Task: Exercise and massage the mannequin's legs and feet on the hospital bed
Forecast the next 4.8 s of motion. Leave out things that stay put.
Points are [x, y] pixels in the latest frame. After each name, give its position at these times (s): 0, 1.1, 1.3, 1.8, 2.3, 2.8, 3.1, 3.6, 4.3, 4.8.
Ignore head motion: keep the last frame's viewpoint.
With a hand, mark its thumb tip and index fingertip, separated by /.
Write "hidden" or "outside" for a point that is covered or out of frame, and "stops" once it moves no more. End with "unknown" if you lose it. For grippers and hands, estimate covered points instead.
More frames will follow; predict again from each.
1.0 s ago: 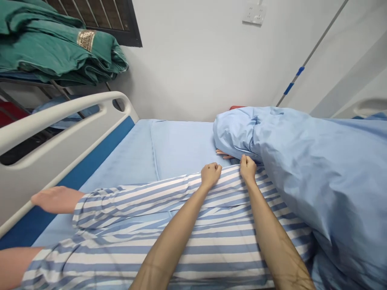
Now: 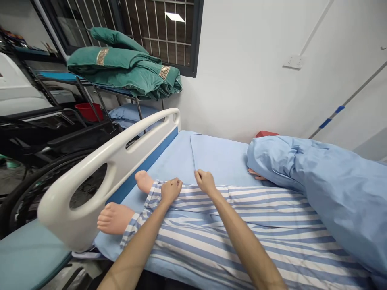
left hand: [178, 181]/[178, 186] [214, 175]/[213, 184] [225, 178]/[223, 187] [241, 175]/[239, 184] [242, 183]/[243, 188] [183, 199]/[180, 208] [170, 212]/[169, 220] [178, 215]/[174, 227] [241, 229]/[236, 240] [289, 253]/[285, 265]
right hand: [198, 173]/[198, 180] [228, 175]/[229, 184] [232, 172]/[234, 181] [251, 175]/[252, 185] [280, 178]/[278, 186] [267, 182]/[265, 186] [206, 200]/[207, 213] [199, 217]/[202, 231] [258, 237]/[260, 253] [312, 254]/[310, 269]

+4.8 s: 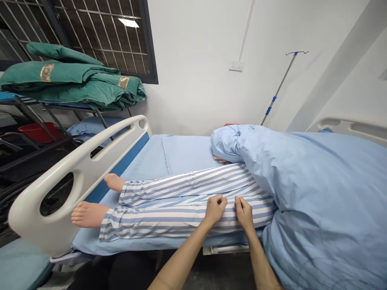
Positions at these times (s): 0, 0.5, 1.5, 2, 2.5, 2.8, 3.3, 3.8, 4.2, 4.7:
left hand: [224, 199]/[221, 207] [225, 202]/[224, 209] [137, 199]/[139, 208] [167, 196]/[168, 207] [189, 189]/[190, 200] [208, 196]/[204, 206] [232, 195]/[229, 205] [219, 191]/[219, 201] [138, 200]/[134, 211] [131, 201]/[132, 211]
right hand: [236, 196]/[238, 206] [246, 195]/[249, 205] [142, 203]/[144, 213] [172, 197]/[174, 207] [200, 198]/[202, 209] [223, 198]/[225, 209] [241, 201]/[243, 212] [257, 199]/[258, 207] [247, 194]/[248, 201] [136, 208]/[140, 218]

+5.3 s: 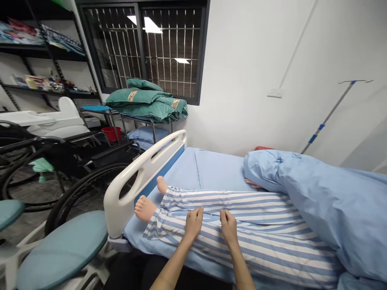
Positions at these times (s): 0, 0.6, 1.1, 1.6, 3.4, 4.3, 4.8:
left hand: [204, 207]/[202, 221] [249, 231]/[246, 240] [274, 230]/[269, 240] [285, 241]/[282, 248] [188, 223]/[185, 224] stops
right hand: [220, 210]/[222, 222] [258, 226]/[260, 237] [283, 234]/[281, 240] [308, 236]/[306, 245] unknown

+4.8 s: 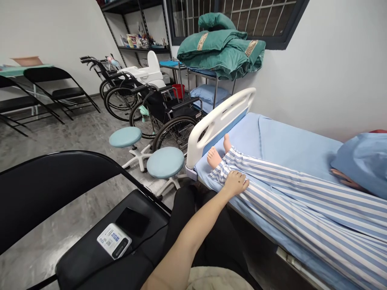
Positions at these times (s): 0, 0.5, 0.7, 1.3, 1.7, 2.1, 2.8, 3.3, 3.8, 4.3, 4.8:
left hand: [248, 181]/[244, 179] [248, 181]/[244, 180] [248, 180]/[244, 179] [239, 172]/[236, 172] [241, 172]/[235, 172] [239, 175]/[236, 175] [240, 174]/[237, 173] [232, 170]/[228, 166] [237, 171]/[236, 169] [238, 173]/[235, 174] [237, 173]/[235, 174]

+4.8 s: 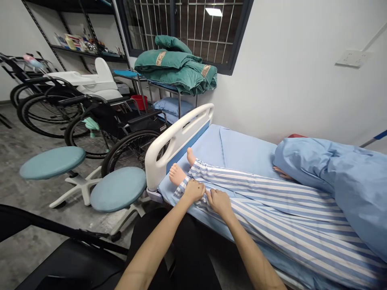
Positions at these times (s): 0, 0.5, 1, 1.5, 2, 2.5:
left hand: [203, 188]/[202, 189] [204, 188]/[202, 188] [201, 192]/[202, 188] [199, 197]/[200, 181] [196, 196]/[200, 186] [206, 184]/[204, 187]

